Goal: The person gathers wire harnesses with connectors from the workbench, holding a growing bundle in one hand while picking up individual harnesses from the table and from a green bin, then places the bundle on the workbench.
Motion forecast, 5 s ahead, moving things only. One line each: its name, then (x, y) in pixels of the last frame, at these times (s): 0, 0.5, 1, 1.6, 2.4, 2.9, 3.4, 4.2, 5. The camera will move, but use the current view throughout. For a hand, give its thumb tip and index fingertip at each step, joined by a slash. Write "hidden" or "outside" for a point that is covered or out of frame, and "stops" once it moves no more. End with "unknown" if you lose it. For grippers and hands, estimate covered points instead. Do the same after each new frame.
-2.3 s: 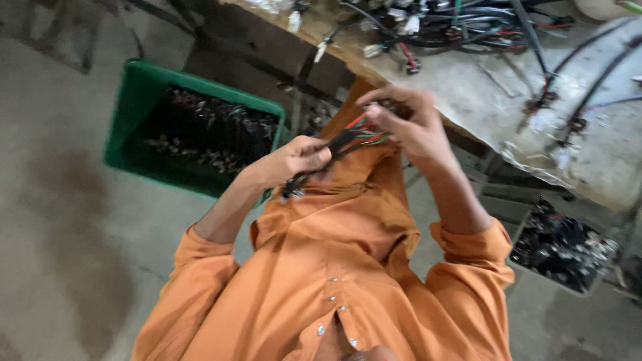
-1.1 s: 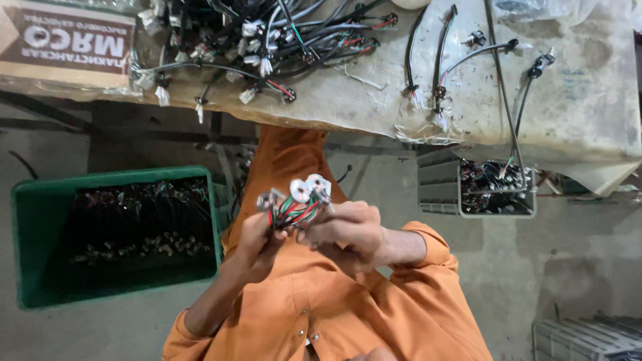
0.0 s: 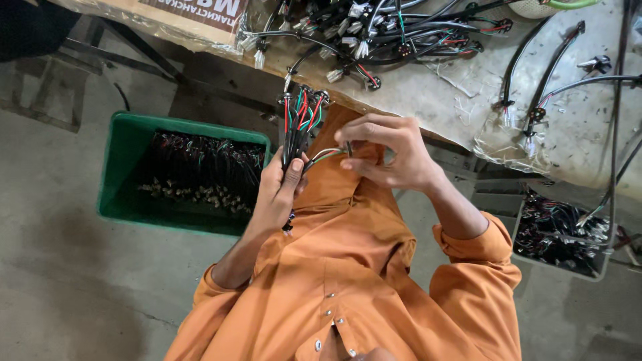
bundle of wire harnesses: (295, 150) (273, 149) (257, 155) (315, 193) (293, 172) (258, 169) (310, 190) (282, 169) (333, 179)
black harness with green leads: (398, 8) (398, 8) (385, 28) (357, 245) hidden hidden hidden hidden hidden
black harness with round end: hidden (490, 7) (490, 7) (490, 7) (490, 7) hidden hidden (487, 8) (364, 183)
left hand: (299, 160)/(305, 164) (271, 156)/(286, 164) (259, 171)/(274, 165) (328, 208)/(338, 185) (296, 188)/(300, 192) (257, 180)/(269, 179) (324, 204)/(326, 203) (288, 174)/(290, 174) (338, 197)/(332, 194)
right hand: (349, 162)/(347, 138) (395, 70)/(405, 38) (422, 93)/(415, 87) (376, 283)/(368, 259) (459, 68)/(467, 36) outside (356, 225)/(362, 211) (538, 13)/(539, 4) (380, 206)/(377, 187)

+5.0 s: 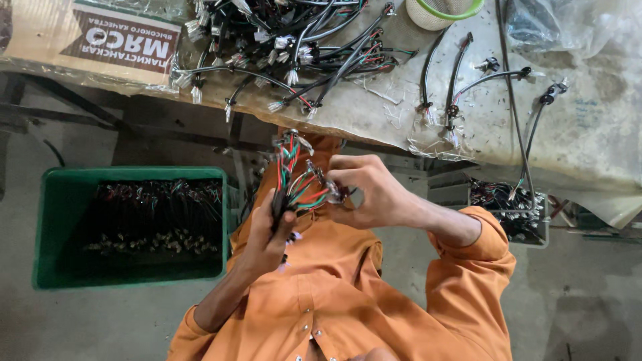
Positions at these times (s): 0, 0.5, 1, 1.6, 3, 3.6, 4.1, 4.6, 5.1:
bundle of wire harnesses: (287, 196) (241, 204) (241, 204) (279, 191) (277, 194) (250, 203) (271, 202) (261, 196) (298, 210)
black wire harness with white plug: hidden (359, 58) (339, 103) (339, 103) (339, 103) (341, 103) (336, 218) (301, 215) hidden
left hand: (295, 212)/(290, 211) (242, 201)/(252, 201) (249, 212)/(250, 200) (285, 204)/(279, 200) (295, 204)/(291, 209) (264, 202)/(272, 215) (287, 221)/(295, 197) (275, 208)/(280, 199) (299, 251)/(299, 216)
right hand: (334, 212)/(327, 195) (410, 50)/(412, 49) (413, 180)/(424, 187) (328, 208)/(339, 193) (318, 199)/(313, 162) (388, 99)/(393, 84) (362, 239)/(359, 234) (335, 203)/(333, 206) (322, 220)/(335, 226)

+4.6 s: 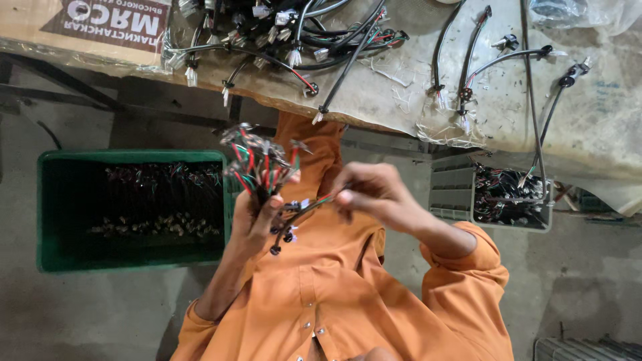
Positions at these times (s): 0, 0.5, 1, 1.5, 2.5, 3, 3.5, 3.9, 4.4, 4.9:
bundle of wire harnesses: (263, 186) (301, 200) (252, 191) (268, 187) (261, 192) (243, 185) (223, 129) (210, 158) (223, 152) (229, 163)
black wire harness with white plug: hidden hidden (367, 51) (344, 168) hidden hidden hidden hidden hidden hidden
long black wire harness: (350, 62) (350, 62) (350, 62) (350, 62) (341, 105) hidden hidden hidden hidden hidden
curved black wire harness: hidden hidden hidden hidden (315, 89) (326, 113) (311, 104) (331, 104) (330, 113) (329, 124)
left hand: (278, 198)/(282, 189) (303, 242)/(302, 206) (273, 194)/(267, 203) (287, 204)/(285, 190) (276, 188)/(281, 190) (256, 179)/(267, 171) (230, 116)/(238, 120) (224, 153)/(223, 156) (240, 148)/(237, 150) (247, 169)/(243, 171)
right hand: (340, 195)/(338, 197) (326, 212)/(339, 218) (398, 53)/(403, 36) (369, 231)/(367, 219) (390, 85)/(379, 78) (380, 57)/(371, 46) (329, 130)/(319, 99) (364, 101)/(361, 75) (302, 118)/(286, 98) (347, 59)/(321, 46)

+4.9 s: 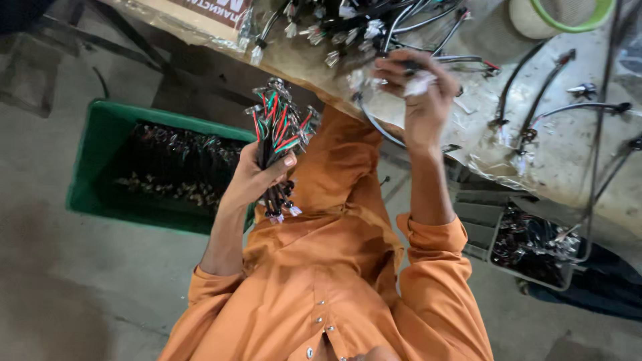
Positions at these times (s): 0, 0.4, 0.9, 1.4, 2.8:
bundle of wire harnesses: (275, 150) (319, 145) (321, 151) (320, 132) (279, 125)
black wire harness with white plug: (396, 68) (457, 72) (362, 143) hidden hidden
left hand: (291, 160)/(286, 161) (333, 133)/(338, 130) (332, 139)/(340, 137) (341, 124)/(343, 110) (301, 122)/(303, 109)
right hand: (423, 74)/(400, 56) (492, 67)/(477, 75) (353, 202)/(358, 194) (370, 146)/(379, 132) (413, 97)/(394, 85)

